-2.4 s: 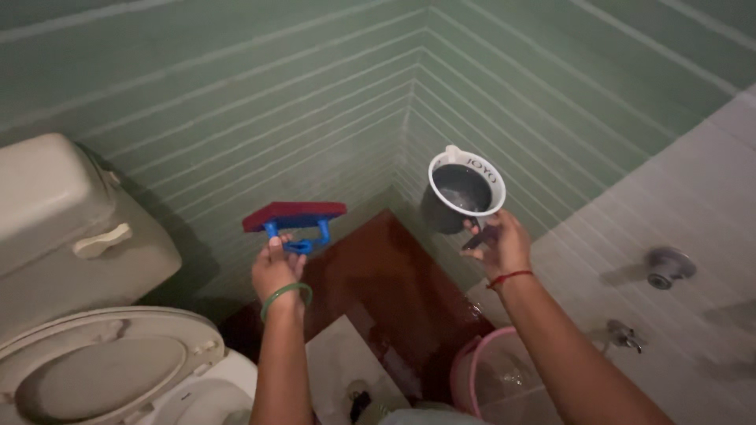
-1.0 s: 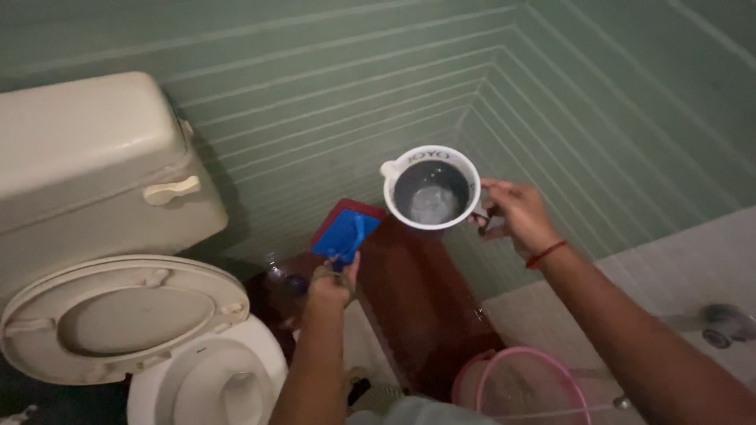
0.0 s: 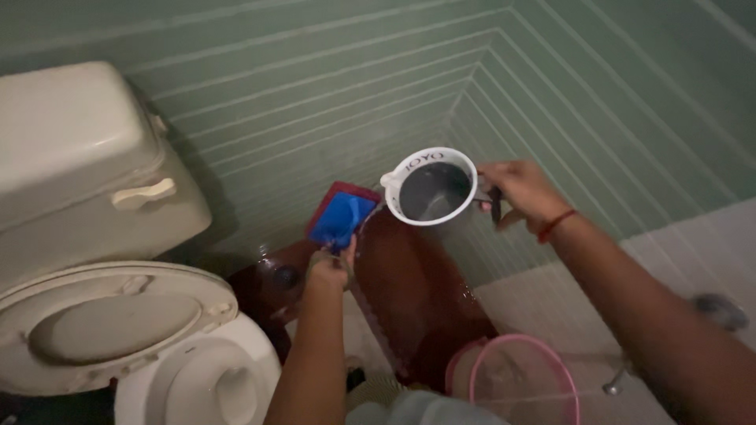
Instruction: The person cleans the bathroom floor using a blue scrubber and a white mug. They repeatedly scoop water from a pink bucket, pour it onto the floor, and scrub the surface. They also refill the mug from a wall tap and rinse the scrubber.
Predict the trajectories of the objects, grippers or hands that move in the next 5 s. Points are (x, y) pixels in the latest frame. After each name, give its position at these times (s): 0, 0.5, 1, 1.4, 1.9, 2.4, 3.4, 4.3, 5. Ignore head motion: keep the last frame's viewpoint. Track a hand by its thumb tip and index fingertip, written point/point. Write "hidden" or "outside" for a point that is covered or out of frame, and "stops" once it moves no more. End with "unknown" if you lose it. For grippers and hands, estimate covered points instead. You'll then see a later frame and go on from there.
blue scrubber with red pad: (343, 216) (320, 241) (346, 221) (383, 191) (371, 227) (372, 230) (397, 258) (486, 305) (510, 323)
white-rimmed mug: (431, 189) (474, 262) (468, 245) (495, 201) (511, 320) (486, 318) (573, 400) outside (589, 421)
left hand: (331, 242)/(335, 233) (303, 249)/(309, 252) (353, 224)/(349, 228) (390, 198)/(378, 196) (380, 235)/(365, 236) (381, 240)/(368, 239) (405, 270)/(389, 268) (493, 319)/(473, 312) (516, 339)/(495, 330)
right hand: (484, 170)/(474, 177) (518, 282)/(507, 282) (487, 240)/(479, 248) (522, 208)/(512, 209) (535, 346)/(531, 340) (488, 329)/(495, 323) (605, 411)/(597, 406) outside outside

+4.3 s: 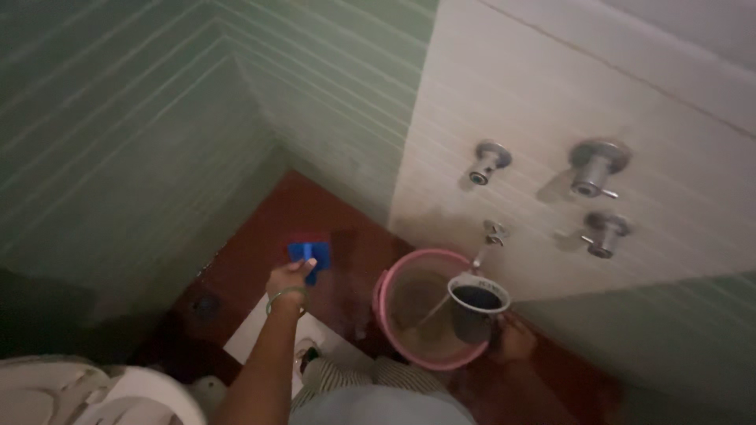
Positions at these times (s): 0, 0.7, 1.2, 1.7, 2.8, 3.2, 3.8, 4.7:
blue scrubber with red pad: (308, 253) (339, 258) (340, 270) (340, 270) (400, 227) (390, 238) (369, 265) (411, 243)
white-rimmed mug: (477, 306) (471, 303) (463, 306) (461, 312) (476, 288) (469, 324) (443, 349) (446, 340)
left hand: (315, 263)/(303, 265) (344, 270)/(330, 270) (339, 279)/(332, 287) (341, 278)/(330, 284) (399, 234)/(392, 229) (389, 248)/(377, 256) (394, 280)/(389, 287) (412, 252)/(406, 256)
right hand: (498, 315)/(501, 309) (490, 320)/(486, 318) (465, 336)/(463, 334) (467, 338)/(465, 333) (487, 304)/(485, 299) (480, 336)/(475, 336) (477, 340)/(478, 338) (501, 257)/(496, 240)

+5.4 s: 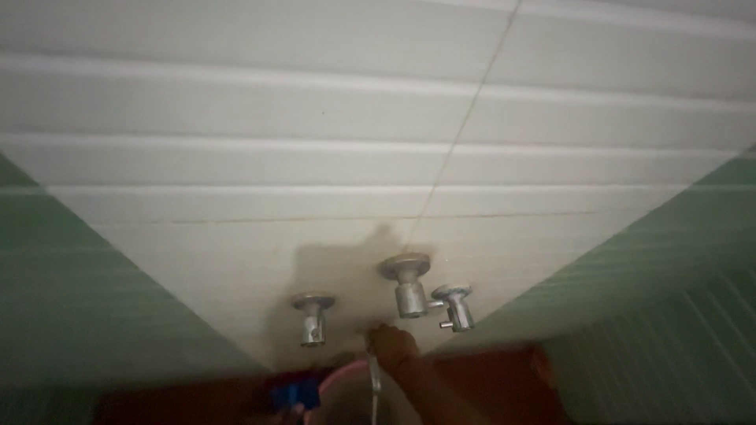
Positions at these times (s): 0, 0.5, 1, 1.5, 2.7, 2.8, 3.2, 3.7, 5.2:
blue scrubber with red pad: (295, 393) (296, 396) (283, 410) (285, 399) outside outside outside outside (283, 403)
cross-shaped metal tap handle: (376, 338) (374, 346) (375, 355) stops
left hand: (315, 395)/(314, 403) (312, 399)/(311, 405) (296, 414)/(301, 421) (293, 413)/(281, 411) outside outside outside outside (248, 364)/(270, 382)
right hand: (375, 345)/(376, 343) (381, 358)/(379, 335) (387, 395)/(390, 354) outside/(393, 374) (392, 424)/(413, 374) (412, 400)/(432, 355) (584, 392)/(537, 346) (587, 394)/(536, 346) (578, 358)/(535, 318)

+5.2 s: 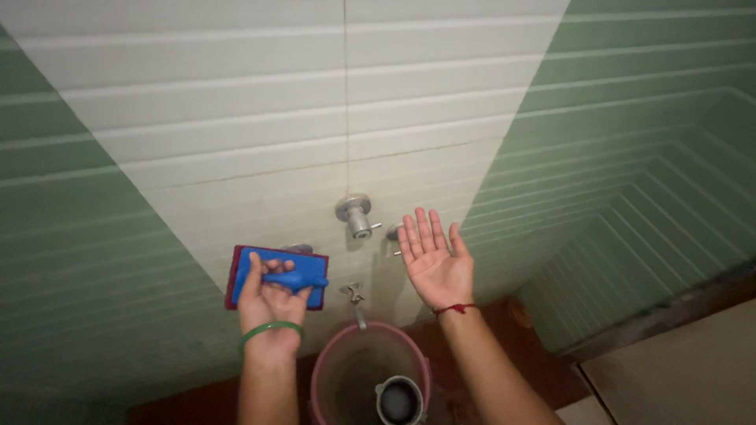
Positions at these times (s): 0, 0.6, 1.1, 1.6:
blue scrubber with red pad: (278, 279) (268, 269) (254, 269) (254, 277)
left hand: (251, 256)/(268, 267) (241, 251)/(256, 264) (228, 254)/(242, 267) (214, 267)/(231, 285)
right hand: (455, 223)/(432, 210) (436, 217)/(414, 205) (422, 214)/(400, 203) (421, 219)/(397, 208)

